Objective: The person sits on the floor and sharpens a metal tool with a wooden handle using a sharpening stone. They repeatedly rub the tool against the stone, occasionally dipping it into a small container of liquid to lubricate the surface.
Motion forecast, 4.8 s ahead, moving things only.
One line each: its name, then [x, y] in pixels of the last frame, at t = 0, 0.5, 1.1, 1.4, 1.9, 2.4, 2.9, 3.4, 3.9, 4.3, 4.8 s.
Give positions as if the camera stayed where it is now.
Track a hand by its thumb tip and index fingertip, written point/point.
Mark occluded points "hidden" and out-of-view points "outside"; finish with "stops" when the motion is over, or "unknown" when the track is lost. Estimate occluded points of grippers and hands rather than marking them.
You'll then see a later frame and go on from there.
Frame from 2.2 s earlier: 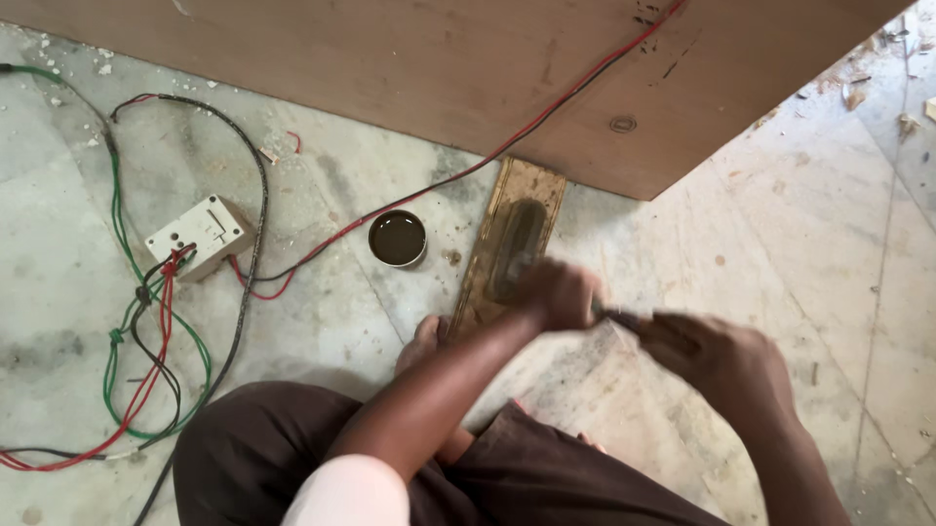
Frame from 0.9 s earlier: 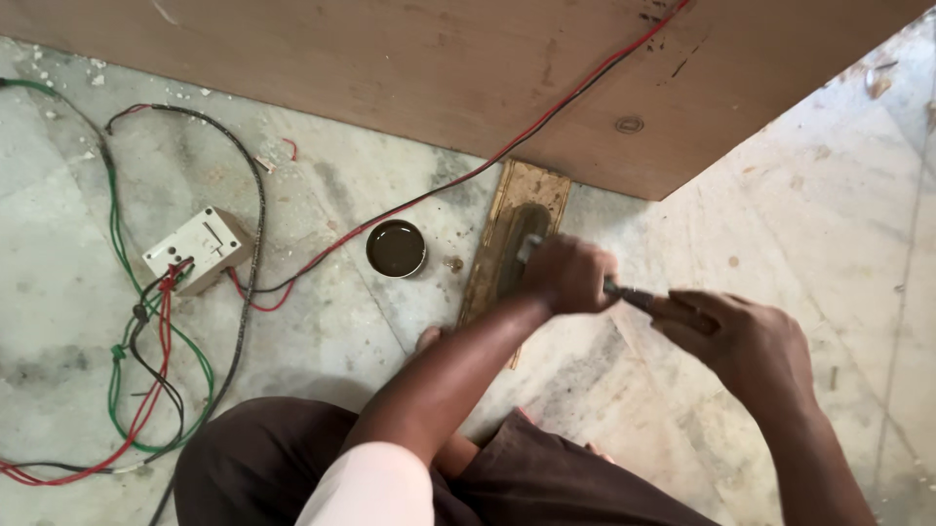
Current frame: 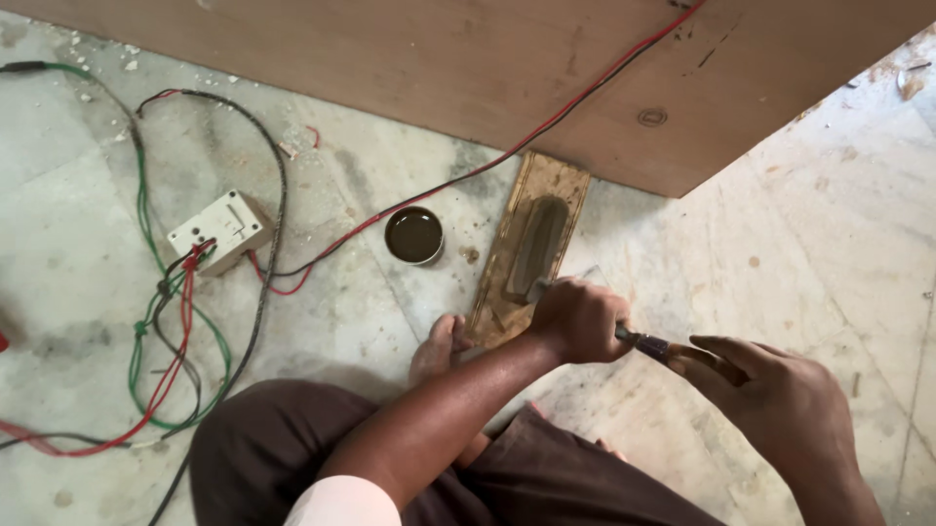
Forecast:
wooden-handled metal chisel: [641, 342] [650, 288] [647, 297] [645, 334] [643, 306] [646, 305] [646, 300] [661, 287] [648, 290] [635, 344] [639, 336]
left hand: [628, 327]/[613, 329] [633, 275]/[623, 273] [631, 286]/[615, 281] [632, 321]/[617, 320] [624, 293]/[607, 295] [630, 292]/[615, 290] [630, 284]/[617, 281] [652, 270]/[632, 271] [633, 275]/[616, 272] [614, 324]/[599, 329] [615, 314]/[602, 318]
right hand: [677, 359]/[702, 338] [679, 327]/[708, 299] [674, 329]/[693, 307] [672, 364]/[698, 346] [669, 333]/[690, 313] [668, 340]/[692, 323] [667, 334]/[692, 315] [683, 320]/[707, 303] [673, 321]/[696, 304] [659, 365]/[678, 347] [665, 362]/[686, 344]

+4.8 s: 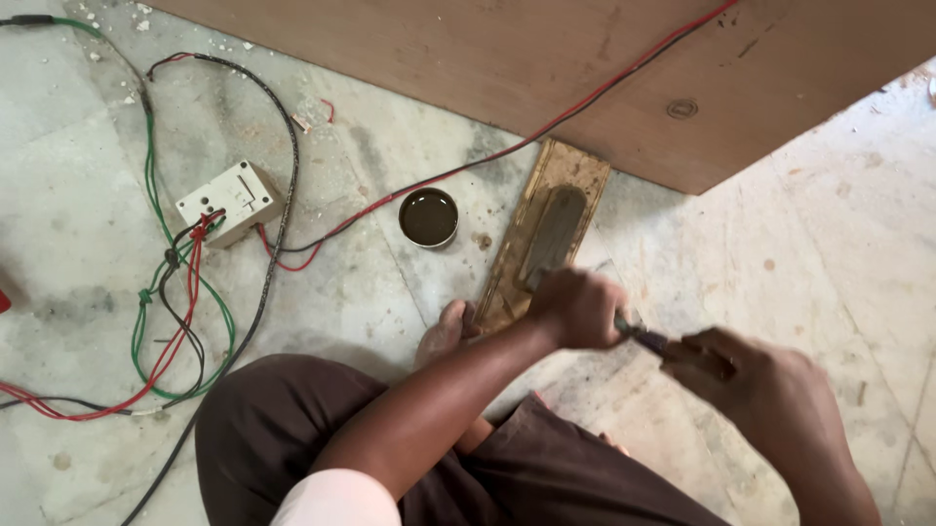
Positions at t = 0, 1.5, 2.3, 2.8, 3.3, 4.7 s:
wooden-handled metal chisel: [643, 338] [658, 289] [650, 341] [646, 341] [638, 338] [654, 289]
left hand: [619, 313]/[605, 316] [638, 273]/[627, 265] [630, 317]/[615, 313] [626, 315]/[608, 320] [616, 322]/[601, 319] [631, 270]/[622, 264]
right hand: [670, 367]/[693, 348] [678, 325]/[701, 307] [680, 369]/[701, 359] [673, 369]/[697, 355] [660, 369]/[683, 354] [672, 317]/[694, 303]

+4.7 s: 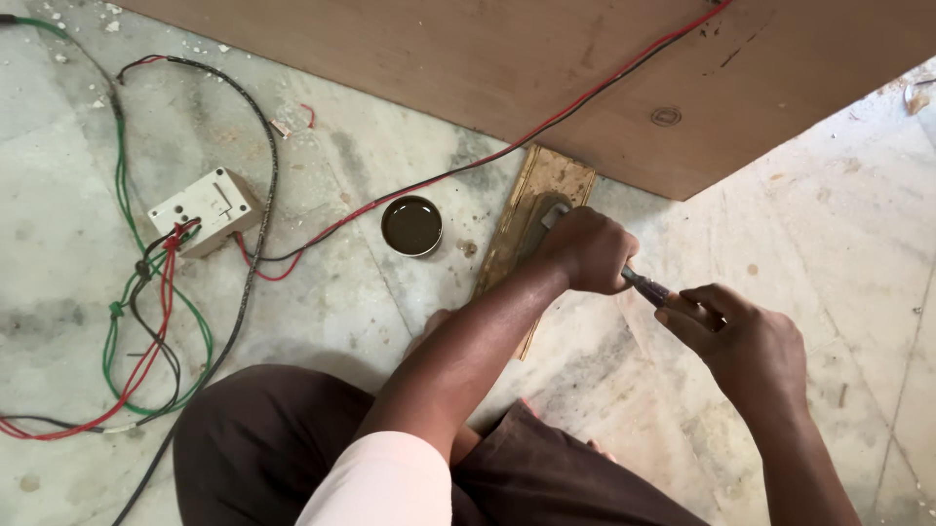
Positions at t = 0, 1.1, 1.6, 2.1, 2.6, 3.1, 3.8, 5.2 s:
wooden-handled metal chisel: [645, 286] [642, 286] [652, 310] [650, 323] [636, 336] [636, 336] [642, 320] [645, 345]
left hand: [622, 267]/[612, 262] [621, 274]/[611, 264] [632, 292]/[615, 289] [628, 308]/[610, 309] [611, 317]/[592, 317] [611, 315]/[597, 316] [617, 302]/[604, 297] [622, 323]/[609, 322]
right hand: [663, 315]/[685, 300] [659, 320]/[687, 306] [678, 350]/[702, 338] [676, 363]/[704, 351] [663, 362]/[684, 347] [665, 363]/[687, 351] [668, 348]/[686, 335] [666, 379]/[692, 368]

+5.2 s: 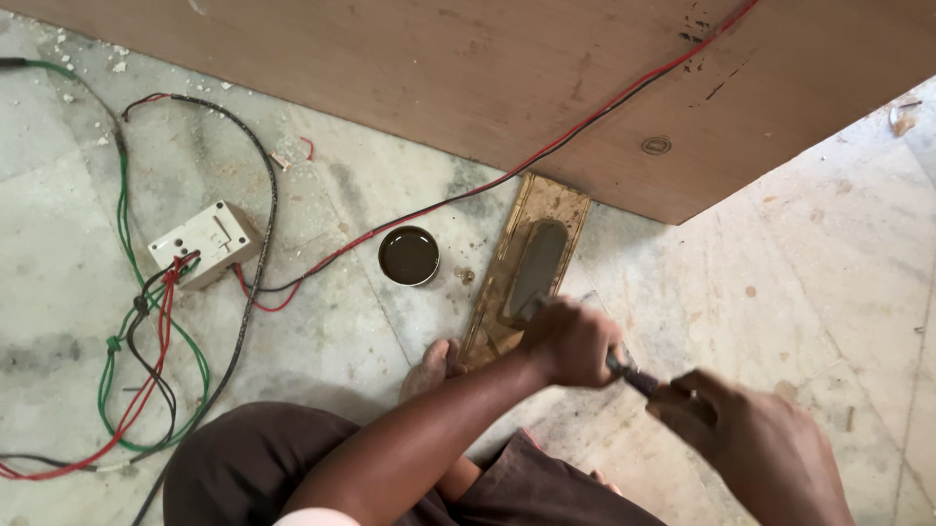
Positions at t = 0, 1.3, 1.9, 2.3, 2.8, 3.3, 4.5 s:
wooden-handled metal chisel: [635, 377] [465, 273] [571, 321] [593, 344] [593, 347] [585, 345] [616, 348]
left hand: [613, 356]/[600, 355] [489, 297]/[509, 294] [566, 348]/[579, 344] [605, 365]/[614, 378] [605, 361]/[607, 375] [588, 366]/[608, 349] [588, 347]/[586, 323]
right hand: [656, 410]/[680, 400] [471, 300]/[506, 284] [597, 387]/[624, 361] [617, 418]/[649, 404] [602, 423]/[632, 410] [583, 400]/[613, 376] [629, 333]/[620, 308]

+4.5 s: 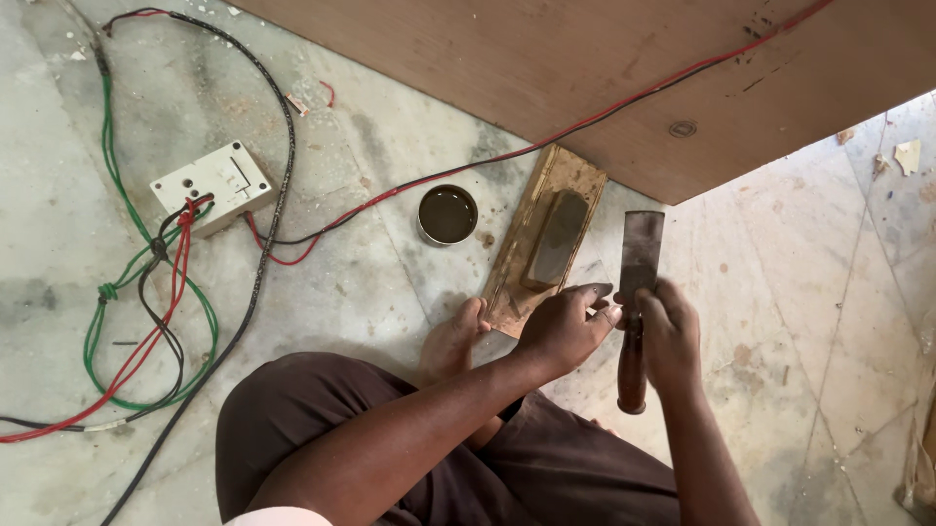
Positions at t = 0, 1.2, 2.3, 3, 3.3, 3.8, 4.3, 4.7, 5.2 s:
wooden-handled metal chisel: [635, 310] [667, 305] [652, 325] [665, 273] [659, 343] [658, 276] [641, 351] [654, 342] [656, 329]
left hand: [620, 309]/[609, 287] [556, 297]/[563, 255] [520, 311]/[546, 264] [555, 251]/[574, 223] [526, 312]/[550, 280] [561, 243]/[572, 225] [521, 320]/[541, 279] [528, 313]/[548, 276] [543, 295]/[566, 257]
right hand: [641, 296]/[632, 274] [574, 271]/[567, 242] [566, 275]/[559, 247] [586, 219]/[587, 200] [572, 285]/[571, 253] [581, 218]/[580, 197] [560, 286]/[560, 259] [571, 277]/[570, 255] [580, 262]/[578, 237]

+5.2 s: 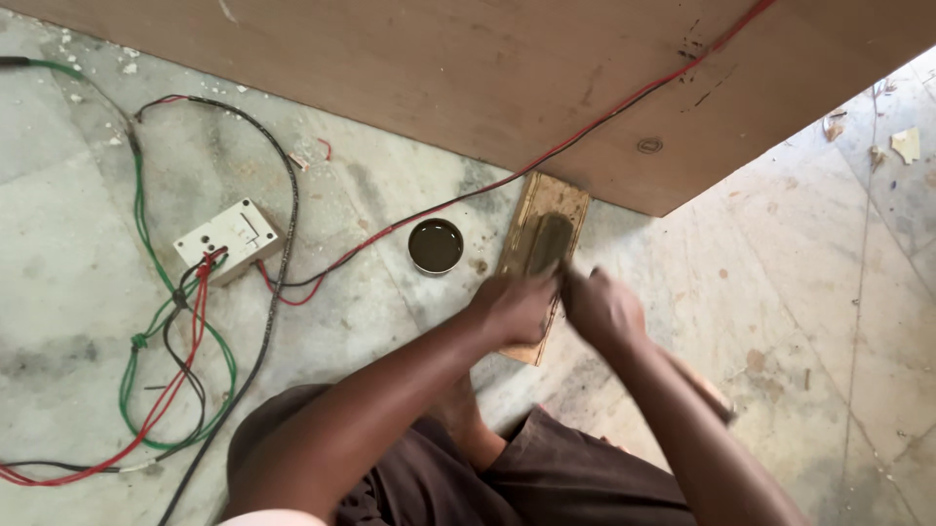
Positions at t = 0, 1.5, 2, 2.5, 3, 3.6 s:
wooden-handled metal chisel: [648, 342] [651, 298] [653, 296] [661, 287] [650, 289] [646, 288]
left hand: [532, 318]/[552, 279] [534, 286]/[554, 250] [546, 278]/[567, 236] [551, 269]/[565, 247] [547, 269]/[561, 232] [549, 263]/[558, 240]
right hand: [565, 283]/[563, 258] [568, 251]/[564, 224] [573, 249]/[569, 227] [580, 239]/[576, 217] [570, 241]/[566, 216] [563, 238]/[563, 216]

